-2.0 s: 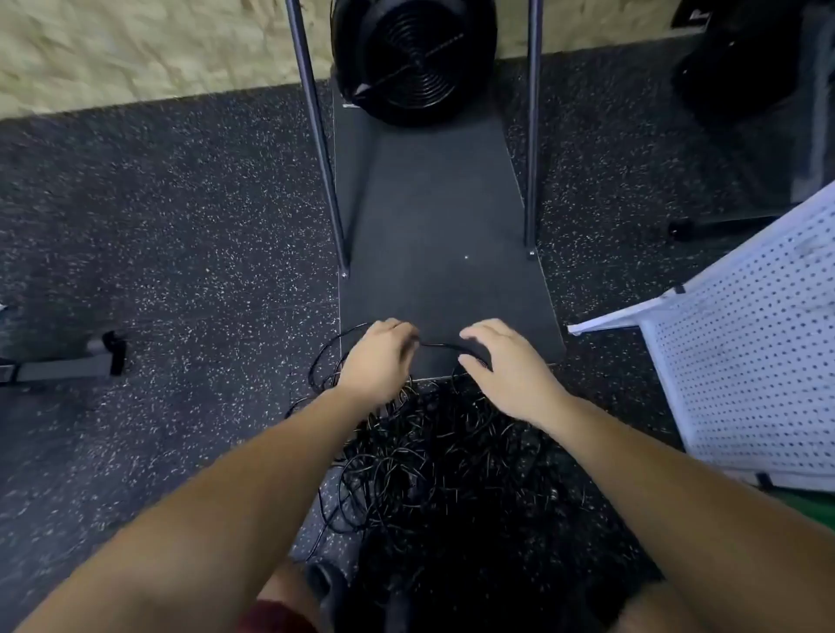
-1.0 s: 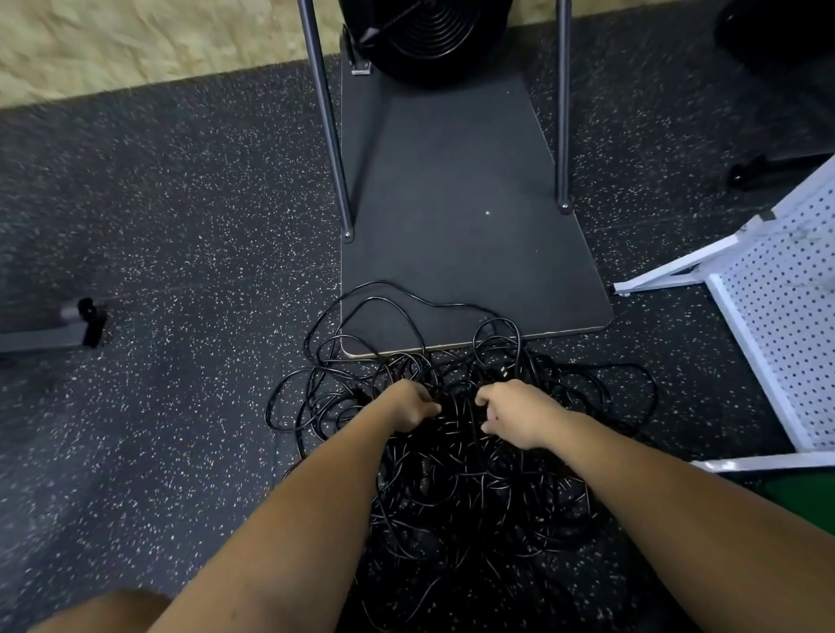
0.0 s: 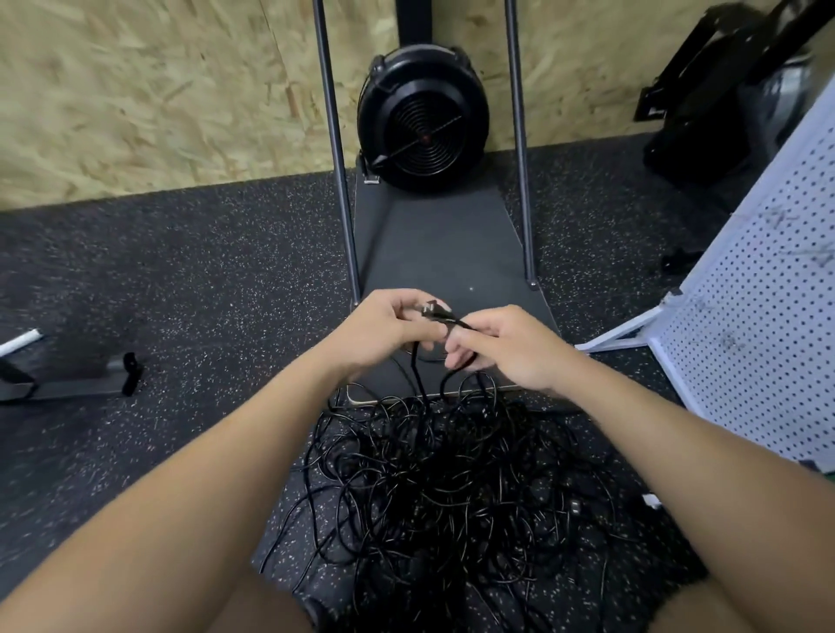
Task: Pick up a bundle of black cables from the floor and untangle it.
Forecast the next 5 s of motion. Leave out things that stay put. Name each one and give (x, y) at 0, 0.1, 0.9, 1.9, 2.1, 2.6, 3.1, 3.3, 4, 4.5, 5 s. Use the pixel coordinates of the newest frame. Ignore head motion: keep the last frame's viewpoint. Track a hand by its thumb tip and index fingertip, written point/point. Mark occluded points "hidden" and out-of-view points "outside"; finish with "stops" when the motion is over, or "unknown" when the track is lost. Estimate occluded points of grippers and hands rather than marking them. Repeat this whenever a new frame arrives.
black power cable: (438, 320) (447, 325) (444, 198) (426, 236) (470, 217) (432, 211) (452, 296) (483, 290) (513, 287) (479, 300) (439, 340)
tangled bundle of black cables: (441, 496) (441, 496) (441, 496) (441, 496) (441, 496) (441, 496) (446, 513) (444, 507) (435, 499) (439, 523) (432, 556)
left hand: (443, 338)/(446, 321) (443, 346)/(448, 321) (407, 269)/(404, 295) (365, 221)/(373, 250) (408, 307)/(427, 298) (427, 233)/(433, 262) (416, 315)/(424, 332) (419, 368)/(426, 375) (340, 420)/(350, 415) (445, 379)/(447, 388) (402, 351)/(387, 370)
right hand: (458, 342)/(451, 357) (462, 336)/(454, 350) (548, 180)/(512, 208) (437, 307)/(428, 331) (474, 215)/(454, 241) (469, 247)/(464, 265) (458, 337)/(443, 353) (476, 301)/(455, 315) (524, 274)/(505, 282) (497, 273)/(476, 284) (449, 396)/(449, 388)

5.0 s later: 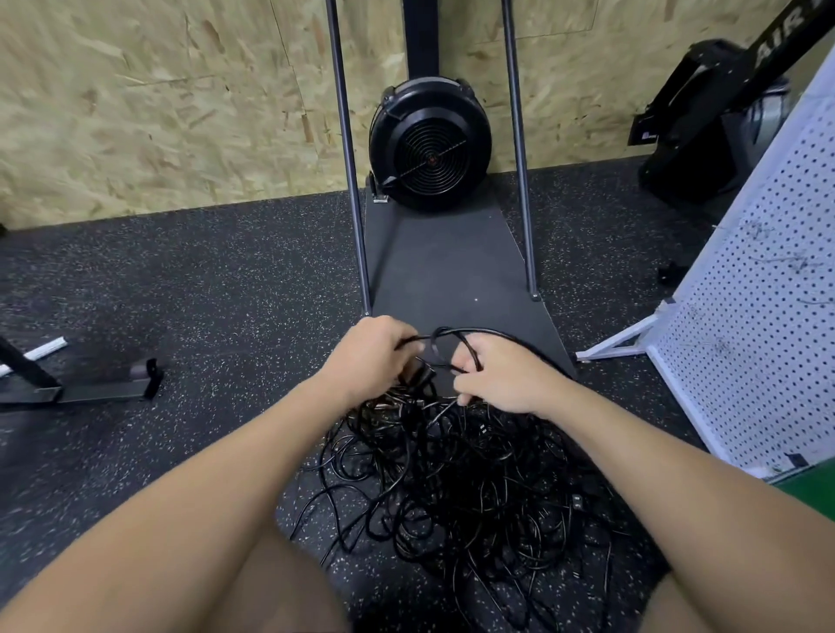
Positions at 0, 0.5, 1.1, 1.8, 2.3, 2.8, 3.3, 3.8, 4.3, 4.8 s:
black power cable: (450, 334) (422, 305) (435, 329) (443, 281) (447, 288) (486, 274) (401, 277) (446, 319) (430, 292) (453, 307)
tangled bundle of black cables: (454, 476) (460, 504) stops
left hand: (417, 344)/(404, 361) (319, 285)/(328, 301) (433, 336)/(428, 356) (391, 277)/(404, 281) (393, 288)/(404, 299) (498, 356)/(495, 379) (411, 261)/(418, 294) (427, 362)/(452, 352) (426, 290)/(432, 318) (433, 304)/(444, 333)
right hand: (460, 383)/(460, 376) (538, 362)/(524, 362) (459, 325)/(448, 338) (512, 313)/(497, 327) (503, 291)/(493, 299) (533, 155)/(515, 165) (442, 423)/(431, 416) (466, 276)/(453, 294) (440, 335)/(443, 339) (467, 280)/(457, 298)

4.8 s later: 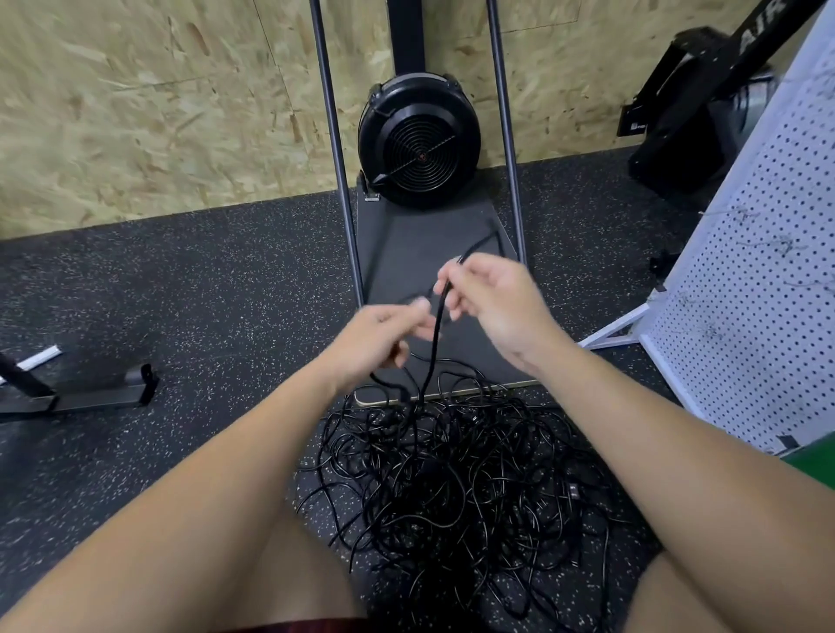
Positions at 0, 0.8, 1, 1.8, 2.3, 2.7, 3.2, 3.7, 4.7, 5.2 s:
black power cable: (441, 300) (438, 314) (439, 312) (458, 337) (453, 306) (437, 317) (440, 283) (435, 253) (426, 324) (445, 301)
left hand: (421, 298)/(433, 327) (419, 275)/(433, 297) (386, 273)/(397, 299) (437, 329)/(450, 349) (376, 377)/(380, 363) (400, 323)/(400, 306) (422, 315)/(428, 338) (387, 255)/(411, 270) (430, 285)/(441, 259) (444, 302)/(470, 318)
right hand: (453, 273)/(444, 291) (432, 337)/(433, 360) (469, 266)/(460, 298) (447, 308)/(449, 313) (521, 221)/(511, 264) (476, 343)/(500, 351) (483, 283)/(474, 298) (503, 265)/(508, 296) (448, 318)/(454, 325) (461, 276)/(478, 273)

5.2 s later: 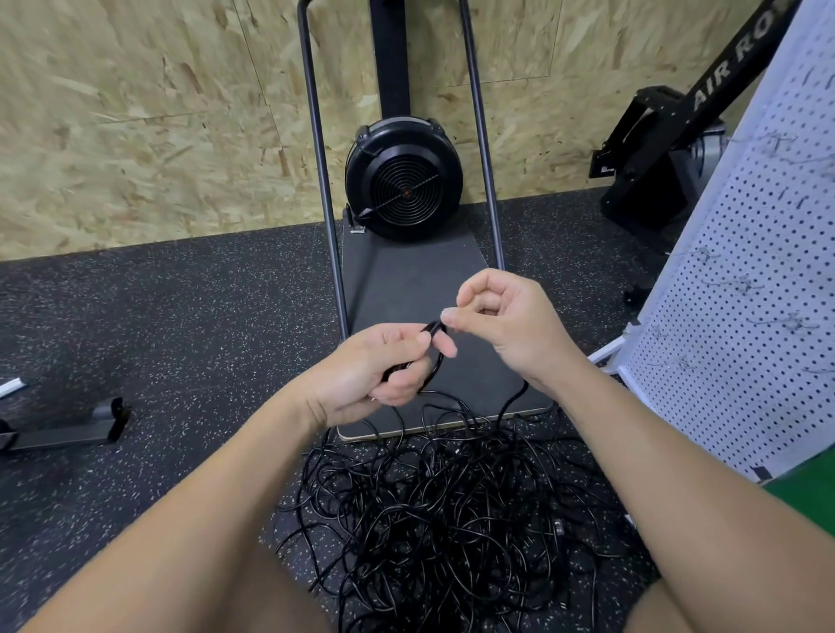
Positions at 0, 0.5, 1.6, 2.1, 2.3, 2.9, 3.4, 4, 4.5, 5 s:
black power cable: (431, 339) (381, 311) (428, 350) (390, 315) (376, 307) (352, 320) (426, 361) (359, 308) (367, 326) (432, 366)
left hand: (429, 340)/(455, 356) (365, 284)/(388, 276) (436, 341)/(439, 379) (368, 294)/(370, 312) (349, 286)/(352, 300) (330, 281)/(356, 274) (429, 321)/(451, 381) (319, 277)/(334, 289) (372, 293)/(382, 299) (441, 334)/(447, 383)
right hand: (446, 315)/(462, 311) (442, 356)/(436, 361) (431, 352)/(466, 343) (471, 336)/(475, 343) (464, 350)/(465, 355) (429, 358)/(435, 380) (424, 343)/(443, 322) (434, 386)/(429, 379) (428, 360)/(432, 380) (445, 320)/(458, 333)

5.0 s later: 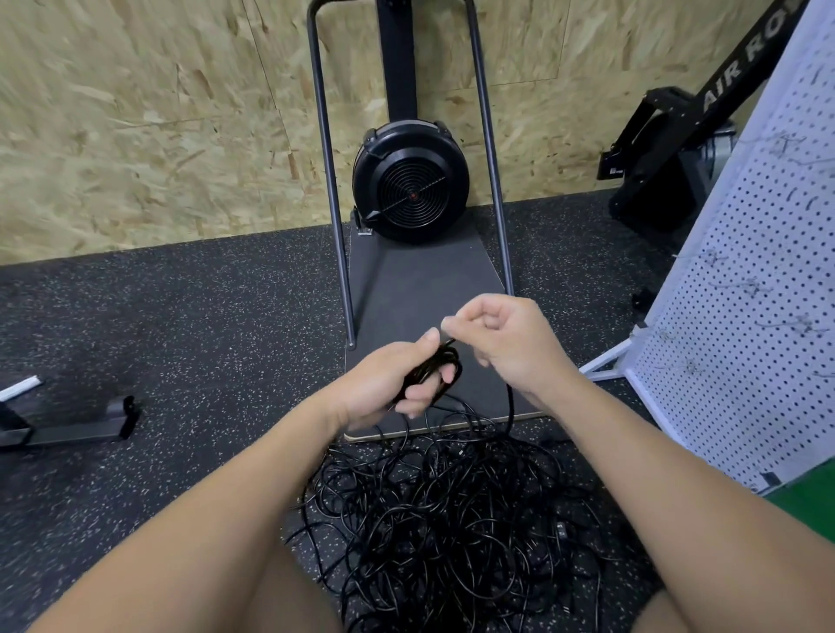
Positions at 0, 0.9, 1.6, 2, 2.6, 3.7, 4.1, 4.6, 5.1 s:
black power cable: (433, 365) (353, 323) (419, 329) (421, 348) (355, 287) (408, 332) (436, 338) (440, 361) (434, 359)
left hand: (442, 335)/(448, 383) (335, 290)/(348, 292) (431, 329)/(421, 355) (432, 351)/(414, 373) (320, 264)/(332, 273) (419, 310)/(417, 334) (438, 318)/(464, 333) (439, 334)/(436, 353) (433, 329)/(426, 348)
right hand: (446, 321)/(460, 333) (428, 387)/(417, 391) (431, 342)/(450, 343) (431, 370)/(443, 339) (452, 368)/(461, 379) (432, 330)/(441, 363) (472, 290)/(473, 326) (446, 312)/(465, 325) (434, 350)/(426, 335)

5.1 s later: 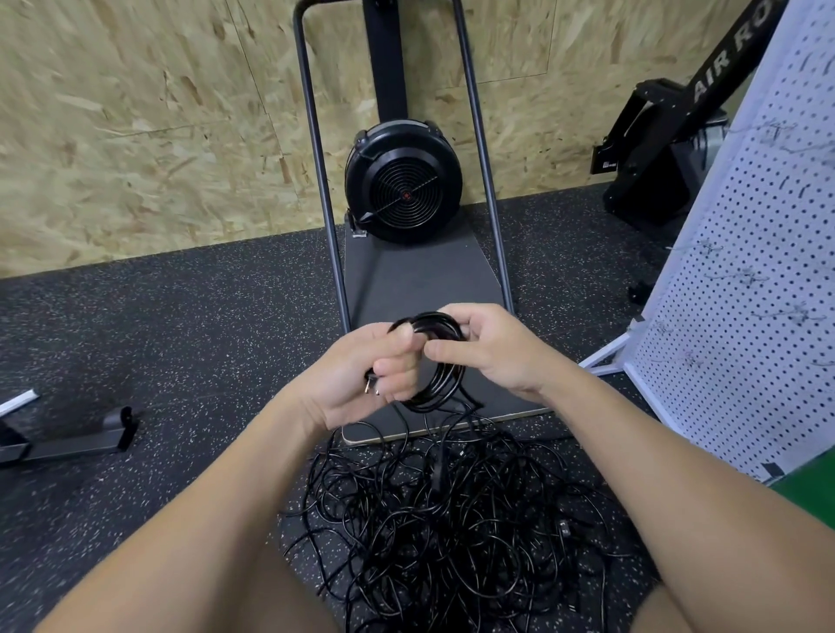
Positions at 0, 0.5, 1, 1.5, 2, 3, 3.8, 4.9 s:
black power cable: (428, 362) (423, 385) (414, 355) (385, 315) (409, 317) (425, 348) (434, 350) (389, 323)
left hand: (425, 331)/(418, 350) (423, 394)/(421, 385) (407, 304)/(391, 336) (346, 290)/(351, 314) (383, 293)/(389, 326) (407, 310)/(387, 334) (407, 290)/(434, 316) (354, 281)/(367, 300)
right hand: (427, 352)/(419, 337) (428, 370)/(446, 372) (445, 349)/(442, 332) (471, 349)/(460, 355) (439, 326)/(430, 339) (485, 337)/(491, 348) (433, 345)/(424, 354) (491, 372)/(451, 361)

